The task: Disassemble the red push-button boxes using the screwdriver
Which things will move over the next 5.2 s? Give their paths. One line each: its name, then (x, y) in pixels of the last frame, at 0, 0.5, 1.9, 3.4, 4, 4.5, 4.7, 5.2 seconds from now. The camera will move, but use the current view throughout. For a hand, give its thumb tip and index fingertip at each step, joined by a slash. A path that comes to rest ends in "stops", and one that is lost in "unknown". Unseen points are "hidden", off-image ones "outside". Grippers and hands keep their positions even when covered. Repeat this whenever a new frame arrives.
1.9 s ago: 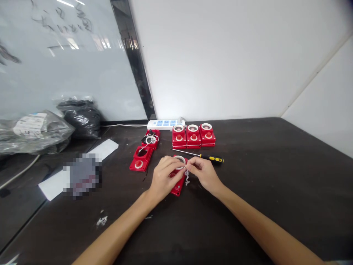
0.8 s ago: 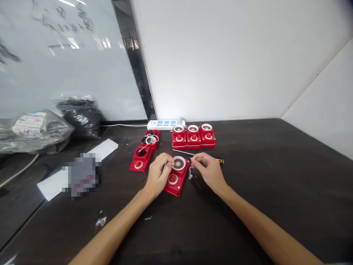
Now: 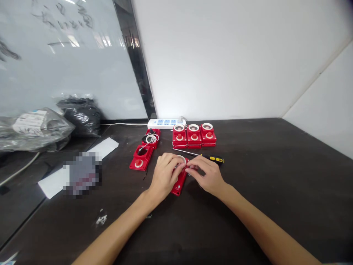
red push-button box: (179, 177) (180, 178) (178, 168) (175, 161) (175, 164) (172, 163) stops
black and yellow screwdriver: (210, 158) (210, 158) (209, 143) (228, 147) (223, 148) (218, 149) (216, 149) (215, 151)
left hand: (184, 165)/(184, 165) (185, 166)/(185, 167) (177, 177)/(180, 158) (176, 170)/(179, 155) (177, 172)/(179, 156) (174, 169)/(175, 154) (172, 167)/(173, 155) (170, 167)/(173, 155)
right hand: (188, 168)/(186, 168) (189, 169)/(184, 170) (210, 144)/(212, 139) (235, 142)/(238, 143) (227, 143)/(230, 146) (222, 143)/(227, 145) (218, 144)/(225, 144) (220, 143)/(222, 148)

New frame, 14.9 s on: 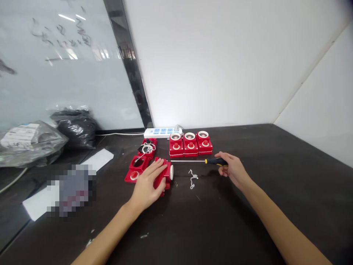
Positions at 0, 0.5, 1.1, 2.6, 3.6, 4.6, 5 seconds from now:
red push-button box: (164, 174) (163, 174) (163, 175) (162, 178) (162, 181) (161, 176) (157, 177)
black and yellow screwdriver: (212, 161) (212, 162) (213, 162) (220, 161) (224, 158) (213, 164) (216, 164)
small silver screw: hidden hidden hidden (169, 163) hidden (182, 167) (182, 167)
left hand: (164, 178)/(167, 166) (164, 177)/(167, 165) (164, 178)/(167, 166) (167, 165)/(167, 158) (183, 166)/(181, 165) (163, 179)/(163, 160) (154, 174)/(156, 157)
right hand: (218, 152)/(216, 156) (217, 155)/(216, 154) (218, 155)/(217, 155) (227, 155)/(225, 153) (233, 153)/(234, 154) (220, 157)/(220, 157) (222, 156)/(222, 156)

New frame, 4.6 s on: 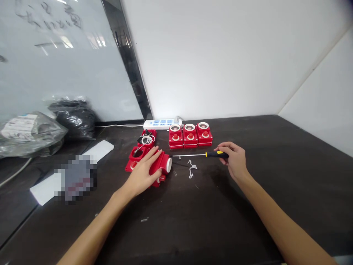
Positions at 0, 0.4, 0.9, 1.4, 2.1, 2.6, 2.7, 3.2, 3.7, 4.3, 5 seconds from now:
left hand: (162, 169)/(162, 151) (153, 164)/(155, 148) (150, 163)/(155, 148) (150, 163)/(157, 150) (159, 166)/(160, 151) (163, 169)/(160, 151) (163, 169)/(160, 151) (163, 167)/(160, 151) (166, 167)/(163, 152) (166, 165)/(166, 154) (158, 162)/(158, 152)

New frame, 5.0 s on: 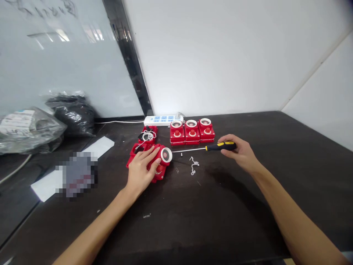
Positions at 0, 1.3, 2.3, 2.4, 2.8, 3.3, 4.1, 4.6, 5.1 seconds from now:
red push-button box: (160, 162) (166, 160) (160, 158) (159, 159) (163, 159) stops
black and yellow screwdriver: (213, 148) (211, 152) (211, 150) (211, 151) (216, 153) (214, 157) (215, 153) stops
left hand: (159, 159)/(160, 149) (169, 162)/(166, 152) (164, 155)/(163, 148) (163, 153)/(162, 147) (166, 152)/(165, 145) (164, 151)/(165, 144) (163, 156)/(168, 146) (165, 159)/(164, 143) (167, 161)/(169, 150)
right hand: (221, 149)/(219, 143) (218, 146)/(221, 150) (218, 148)/(218, 145) (219, 150)/(218, 147) (222, 148)/(226, 144) (220, 154)/(222, 153) (221, 154)/(229, 146) (217, 155)/(225, 151) (220, 159)/(228, 149)

